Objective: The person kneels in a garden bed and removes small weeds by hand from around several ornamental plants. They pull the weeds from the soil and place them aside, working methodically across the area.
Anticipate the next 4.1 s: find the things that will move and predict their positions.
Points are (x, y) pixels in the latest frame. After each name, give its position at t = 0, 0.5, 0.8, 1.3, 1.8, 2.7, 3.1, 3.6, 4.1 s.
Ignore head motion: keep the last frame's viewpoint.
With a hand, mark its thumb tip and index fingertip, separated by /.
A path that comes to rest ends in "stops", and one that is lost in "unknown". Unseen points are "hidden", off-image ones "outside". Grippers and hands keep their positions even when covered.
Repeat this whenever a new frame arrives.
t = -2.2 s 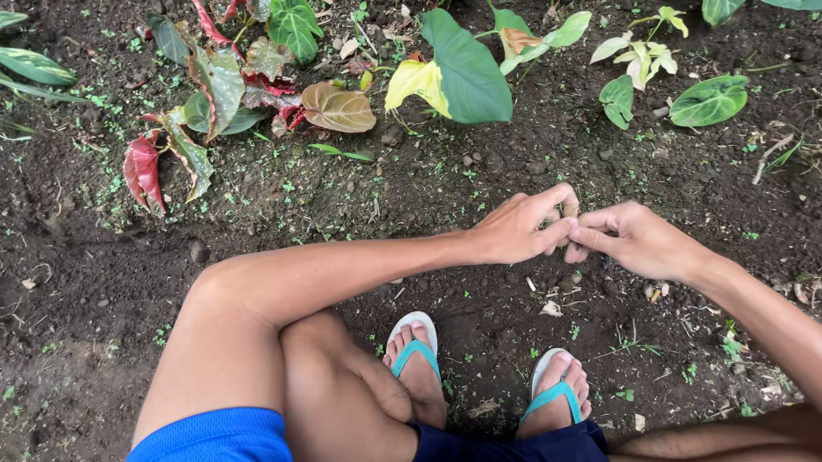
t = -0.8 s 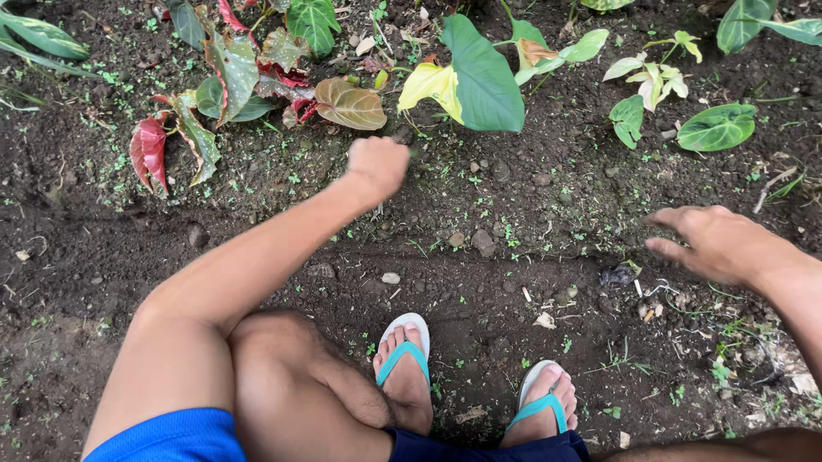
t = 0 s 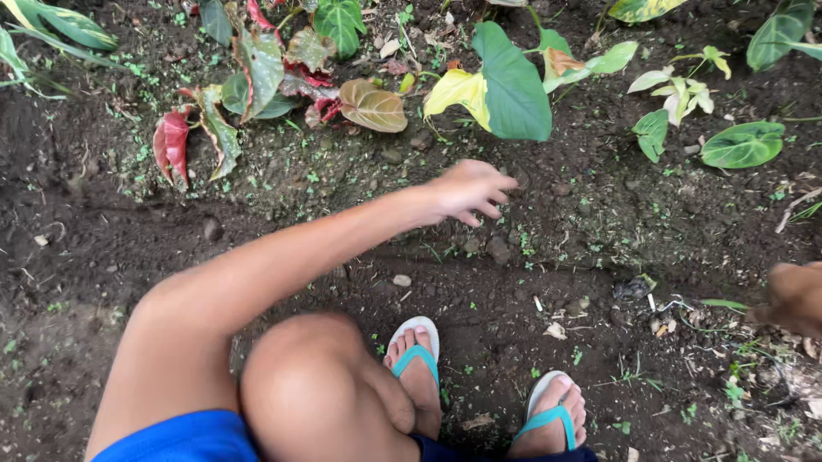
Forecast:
small green grass sprout: (292, 124) (292, 124) (292, 124) (292, 124) (292, 124) (297, 124) (339, 164) (400, 223) hidden
left hand: (509, 183)/(504, 183) (381, 111)/(382, 114) (359, 129)/(373, 122) (395, 117)/(399, 117) (411, 134)/(415, 134) (302, 128)/(295, 125) (291, 135)/(290, 137) (415, 227)/(408, 221) (324, 191)/(305, 179)
right hand: (722, 308)/(741, 299) (709, 266)/(709, 233) (710, 266)/(714, 235) (694, 253)/(695, 226) (698, 252)/(698, 223) (641, 345)/(641, 331) (503, 271)/(498, 255) (425, 230)/(423, 220) (662, 346)/(662, 333)

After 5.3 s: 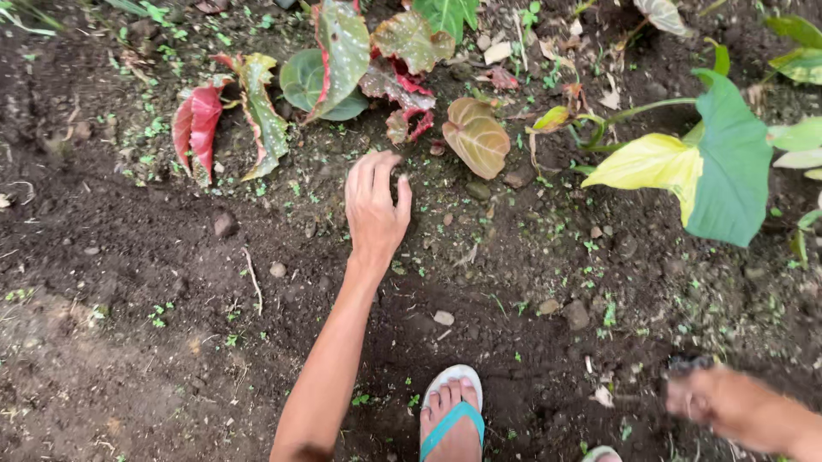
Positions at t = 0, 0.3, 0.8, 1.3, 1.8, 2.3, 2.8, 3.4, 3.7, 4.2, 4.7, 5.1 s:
narrow-leaved green weed: hidden hidden (518, 27) (518, 27) (555, 9) (514, 14) (528, 98) (544, 192) (552, 237) hidden hidden hidden
left hand: (399, 177)/(393, 158) (420, 178)/(402, 150) (419, 179)/(401, 147) (415, 184)/(400, 152) (415, 184)/(401, 153) (414, 185)/(401, 156) (411, 183)/(397, 150) stops
right hand: (668, 403)/(677, 403) (561, 271)/(558, 268) (520, 113)/(522, 76) (508, 67)/(524, 59) (537, 26)/(545, 25) (524, 21)/(530, 22) (535, 73)/(542, 72) (505, 124)/(504, 122) (574, 249)/(574, 237) (658, 67)/(627, 63) (603, 84)/(594, 71) (581, 77)/(588, 75)

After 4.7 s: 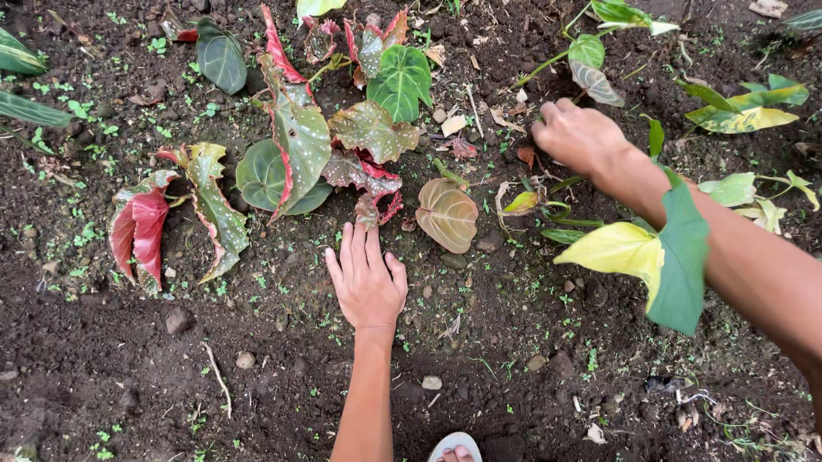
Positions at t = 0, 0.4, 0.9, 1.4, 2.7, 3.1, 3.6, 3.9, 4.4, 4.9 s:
left hand: (386, 254)/(369, 224) (384, 254)/(369, 226) (385, 254)/(368, 224) (385, 254)/(368, 224) (386, 253)/(369, 226) (385, 253)/(369, 224) (383, 251)/(366, 222) (379, 247)/(364, 220) (375, 238)/(357, 208) (380, 288)/(369, 250)
right hand: (557, 140)/(546, 128) (538, 137)/(543, 134) (538, 144)/(550, 138) (512, 140)/(510, 126) (500, 124)/(502, 116) (500, 156)/(508, 141) (516, 142)/(520, 130) (666, 219)/(673, 193) outside outside/(801, 435)

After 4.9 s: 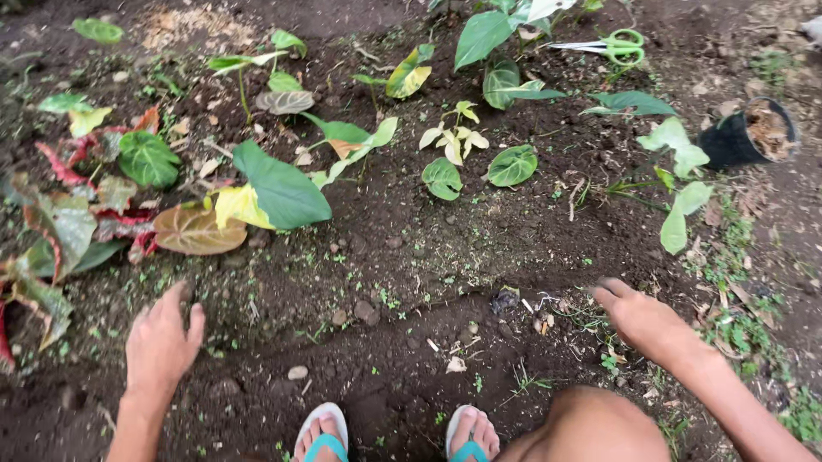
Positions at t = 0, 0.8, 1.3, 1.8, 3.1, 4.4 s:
left hand: (199, 308)/(181, 283) (161, 358)/(151, 324) (147, 384)/(145, 353) (152, 401)/(155, 369) (172, 408)/(179, 378) (325, 236)/(378, 242)
right hand: (610, 318)/(597, 295) (450, 117)/(446, 112) (417, 98)/(404, 72) (422, 73)/(424, 70) (436, 70)/(433, 62) (389, 305)/(366, 245)

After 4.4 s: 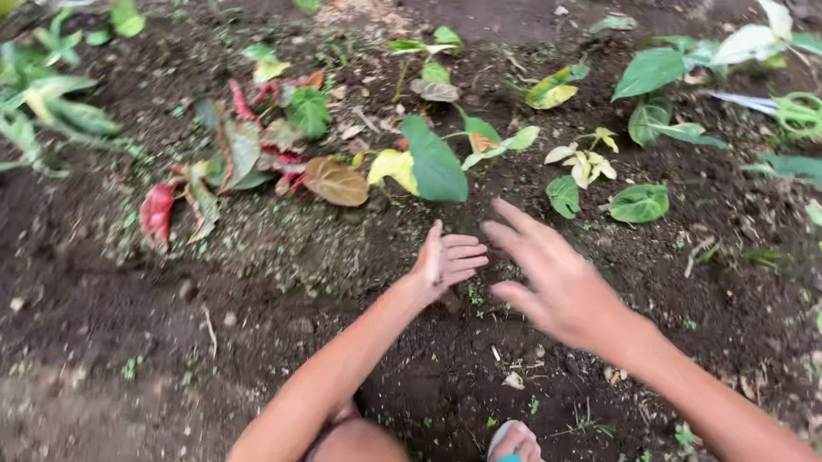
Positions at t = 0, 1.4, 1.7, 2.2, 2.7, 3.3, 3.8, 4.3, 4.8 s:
left hand: (439, 219)/(482, 240) (426, 100)/(451, 127) (512, 266)/(520, 228) (519, 370)/(542, 362) (376, 236)/(383, 232) (175, 130)/(163, 111) (245, 125)/(224, 103) (241, 125)/(235, 125) (242, 139)/(248, 145)
right hand: (506, 294)/(502, 234) (472, 229)/(491, 196) (444, 278)/(463, 253) (418, 294)/(434, 272) (464, 263)/(464, 243) (415, 276)/(413, 260) (473, 368)/(473, 349) (413, 330)/(413, 315) (360, 290)/(359, 279)

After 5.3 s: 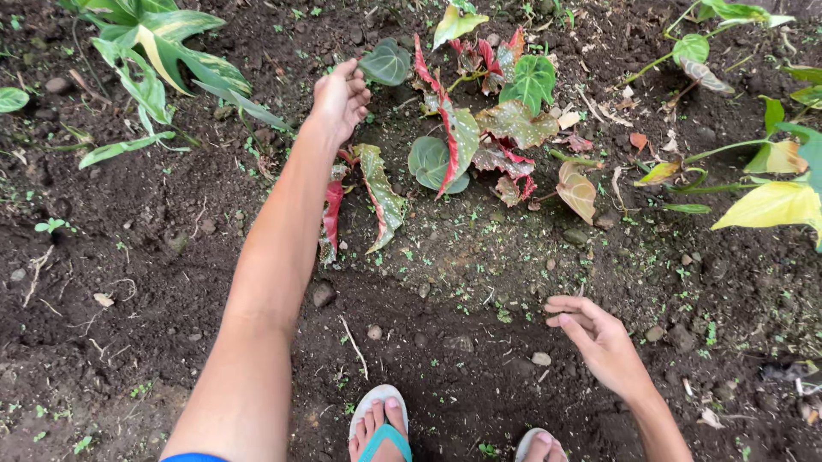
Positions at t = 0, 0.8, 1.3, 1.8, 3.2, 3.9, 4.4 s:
left hand: (354, 56)/(359, 72) (340, 116)/(336, 112) (333, 189)/(330, 180) (259, 138)/(255, 126) (263, 153)/(257, 139) (254, 159)/(258, 144) (266, 153)/(265, 145)
right hand: (563, 319)/(551, 303) (558, 318)/(547, 303) (577, 324)/(567, 307) (572, 336)/(561, 315) (489, 303)/(480, 284) (499, 300)/(489, 283) (506, 299)/(495, 282)

